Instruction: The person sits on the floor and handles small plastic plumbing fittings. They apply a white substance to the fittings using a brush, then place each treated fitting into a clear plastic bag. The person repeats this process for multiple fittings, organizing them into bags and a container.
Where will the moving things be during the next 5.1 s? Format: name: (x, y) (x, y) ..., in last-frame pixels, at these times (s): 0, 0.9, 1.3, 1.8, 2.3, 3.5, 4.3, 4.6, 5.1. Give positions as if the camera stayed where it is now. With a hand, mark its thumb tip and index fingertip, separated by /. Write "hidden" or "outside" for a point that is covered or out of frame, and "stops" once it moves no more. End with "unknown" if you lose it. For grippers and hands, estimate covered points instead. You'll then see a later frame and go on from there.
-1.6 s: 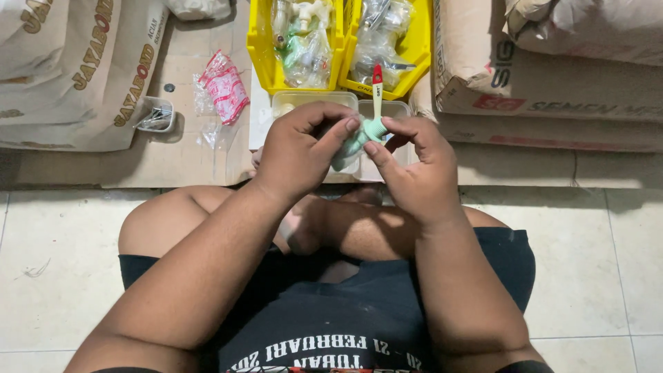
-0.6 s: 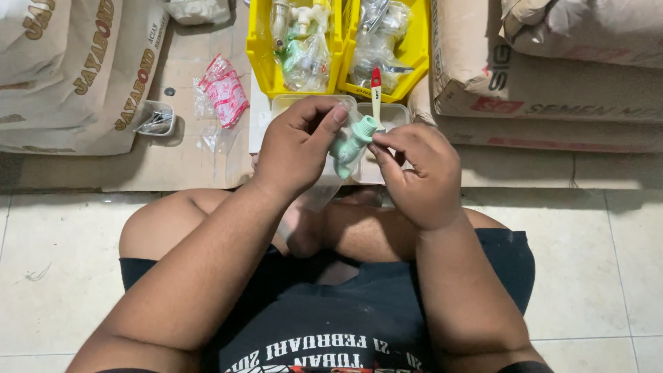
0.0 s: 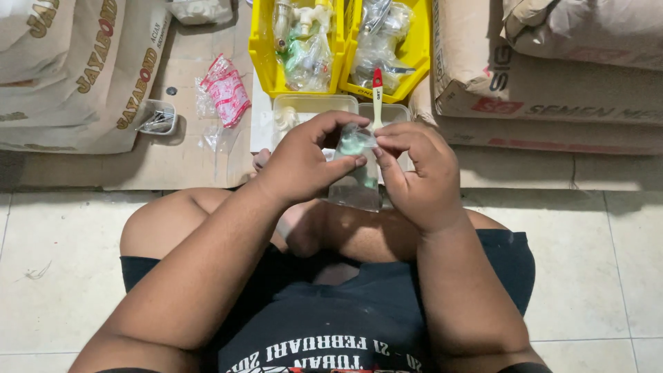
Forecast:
mint green plastic faucet: (355, 155) (343, 150) (350, 154) (341, 149) (323, 145) hidden hidden (337, 128) (338, 138)
small clear plastic bag: (355, 169) (344, 123) (350, 131) (342, 129) (304, 100) (306, 97) (314, 90) (358, 110) (382, 127)
left hand: (362, 157)/(366, 115) (341, 115)/(331, 108) (350, 126)/(343, 111) (338, 121)/(338, 111) (307, 103)/(291, 79) (339, 135)/(322, 113) (325, 139)/(328, 109) (329, 141)/(336, 110) (342, 151)/(339, 120)
right hand: (374, 142)/(379, 142) (362, 150)/(362, 146) (365, 151)/(365, 143) (335, 163)/(349, 128) (343, 154)/(357, 113) (419, 114)/(392, 116) (402, 120)/(385, 123) (371, 135)/(375, 121) (356, 141)/(357, 138)

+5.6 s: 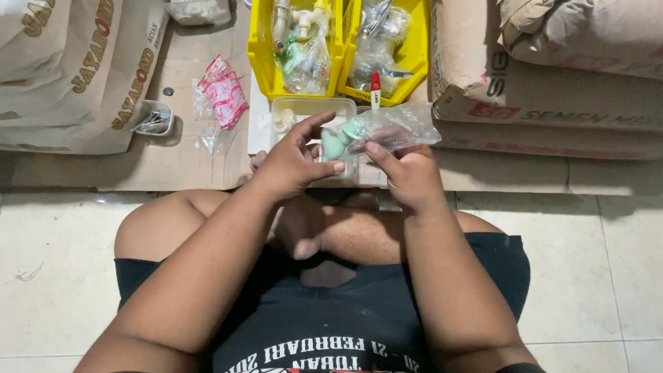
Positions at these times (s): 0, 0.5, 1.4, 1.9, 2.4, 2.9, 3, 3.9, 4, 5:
mint green plastic faucet: (340, 139) (313, 134) (292, 132) (258, 127) (263, 134) (264, 137) (264, 137) (279, 144) (280, 144) (311, 140)
small clear plastic bag: (388, 127) (364, 124) (340, 133) (310, 122) (312, 125) (311, 128) (313, 127) (322, 141) (323, 139) (354, 130)
small bright green faucet handle: (342, 147) (342, 147) (342, 147) (337, 146) (346, 137) (357, 126) (360, 123) (344, 145) (342, 141) (309, 155)
left hand: (342, 166)/(329, 113) (321, 155)/(305, 118) (292, 148)/(283, 110) (258, 133)/(242, 112) (265, 137)/(250, 118) (272, 142)/(253, 123) (270, 141)/(252, 123) (280, 152)/(267, 131) (284, 153)/(270, 132) (290, 127)/(301, 107)
right hand: (362, 144)/(369, 136) (394, 127)/(419, 115) (417, 113)/(418, 125) (338, 153)/(346, 146) (343, 143)/(346, 120) (363, 125)/(364, 123) (373, 120)/(367, 119) (358, 139)/(360, 132) (358, 136)/(363, 127) (382, 126)/(404, 110)

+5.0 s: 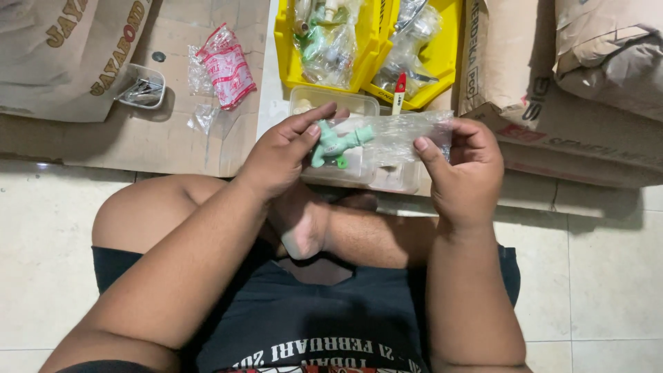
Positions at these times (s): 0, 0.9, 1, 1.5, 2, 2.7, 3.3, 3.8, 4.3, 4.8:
mint green plastic faucet: (338, 142) (353, 149) (359, 149) (364, 151) (361, 164) (355, 162) (355, 165) (359, 168) (374, 170) (376, 171)
small clear plastic bag: (388, 139) (393, 144) (393, 144) (387, 154) (397, 157) (392, 159) (367, 164) (366, 170) (392, 171) (398, 172)
small bright green faucet handle: (340, 161) (355, 143) (360, 143) hidden hidden hidden hidden hidden hidden hidden
left hand: (318, 126)/(330, 104) (325, 133)/(330, 119) (328, 135)/(331, 120) (353, 153)/(355, 117) (385, 169)/(383, 159) (362, 168)/(375, 145) (357, 175)/(359, 159) (353, 181)/(368, 146) (377, 182)/(385, 145) (367, 179)/(382, 157)
right hand: (421, 139)/(446, 126) (419, 146)/(432, 143) (426, 144)/(439, 142) (403, 152)/(409, 147) (437, 143)/(445, 138) (432, 158)/(443, 153) (379, 173)/(378, 158) (379, 176)/(381, 172) (393, 174)/(390, 161) (407, 178)/(406, 170)

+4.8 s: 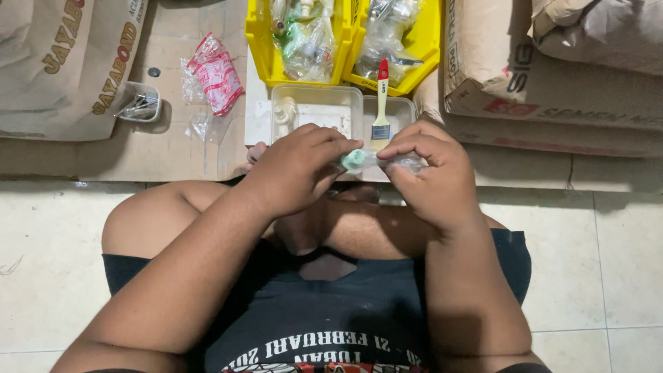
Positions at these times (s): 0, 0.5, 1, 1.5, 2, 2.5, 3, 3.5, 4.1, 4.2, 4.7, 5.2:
mint green plastic faucet: (352, 161) (343, 162) (339, 163) (337, 161) (347, 160) (340, 164) (333, 158) (349, 166) (336, 154) (333, 153) (338, 173) (340, 179)
small clear plastic bag: (373, 160) (358, 158) (360, 163) (342, 162) (361, 159) (360, 161) (345, 158) (359, 162) (345, 153) (340, 153) (344, 174) (345, 177)
left hand: (344, 170)/(357, 145) (344, 176)/(353, 150) (345, 176)/(350, 145) (345, 170)/(346, 148) (355, 169)/(355, 149) (350, 169)/(356, 152) (341, 166)/(339, 145) (352, 174)/(351, 160) (349, 161)/(346, 138) (345, 161)/(340, 136) (345, 185)/(343, 162) (347, 190)/(343, 171)
right hand: (383, 165)/(378, 156) (381, 158)/(379, 156) (358, 169)/(355, 153) (356, 163)/(347, 158) (359, 156)/(369, 146) (369, 171)/(364, 144) (358, 165)/(352, 157) (359, 173)/(353, 153) (352, 162)/(355, 150) (352, 168)/(349, 148) (358, 180)/(350, 172) (356, 180)/(352, 160)

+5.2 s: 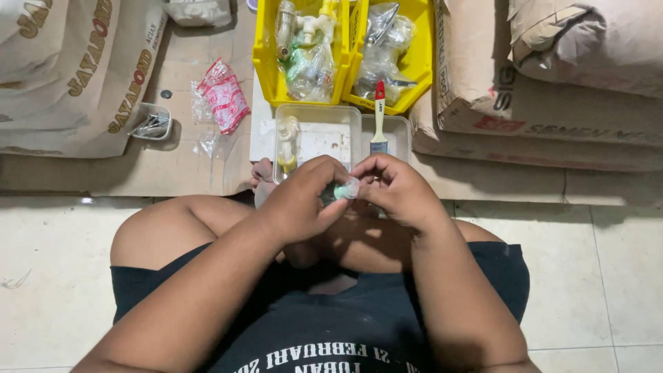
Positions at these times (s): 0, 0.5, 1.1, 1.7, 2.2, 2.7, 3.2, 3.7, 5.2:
mint green plastic faucet: (341, 192) (337, 174) (344, 176) (346, 168) (343, 178) (347, 169) (354, 179) (347, 173) (353, 178)
small clear plastic bag: (346, 190) (339, 174) (347, 175) (349, 167) (346, 176) (350, 169) (353, 179) (348, 173) (354, 178)
left hand: (347, 202)/(343, 184) (342, 183)/(339, 164) (351, 182)/(348, 169) (351, 177)/(347, 163) (354, 175)/(363, 161) (354, 180)/(363, 174) (359, 186)/(359, 157) (358, 182)/(359, 156) (359, 181)/(364, 161)
right hand: (356, 193)/(353, 174) (350, 176)/(347, 167) (360, 174)/(362, 161) (366, 167)/(368, 159) (353, 176)/(363, 162) (365, 182)/(367, 164) (368, 181)/(367, 167) (363, 175)/(369, 167) (363, 182)/(367, 170)

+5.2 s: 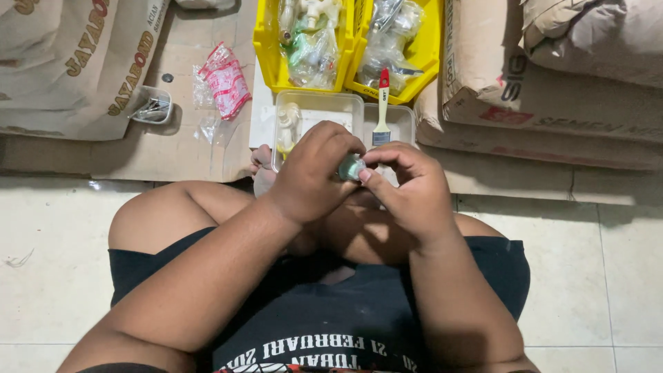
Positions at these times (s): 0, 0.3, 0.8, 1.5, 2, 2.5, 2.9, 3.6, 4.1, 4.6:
mint green plastic faucet: (351, 167) (353, 174) (345, 158) (346, 159) (344, 143) (330, 150) (340, 151) (327, 134) (312, 124) (293, 111)
small clear plastic bag: (352, 167) (354, 174) (347, 158) (348, 159) (345, 142) (330, 150) (338, 151) (327, 134) (312, 124) (294, 108)
left hand: (358, 171)/(363, 150) (361, 184)/(370, 156) (353, 155)/(351, 132) (361, 159)/(357, 134) (373, 149)/(348, 117) (335, 122)/(323, 118) (344, 160)/(324, 141) (299, 148)/(283, 134) (294, 133)/(293, 105) (295, 130)/(287, 116)
right hand: (361, 171)/(366, 159) (366, 175)/(369, 168) (351, 167)/(364, 158) (353, 168)/(355, 163) (361, 165)/(372, 130) (330, 172)/(341, 141) (356, 156)/(356, 135) (335, 129)/(340, 109) (324, 136)/(317, 117) (316, 112)/(331, 102)

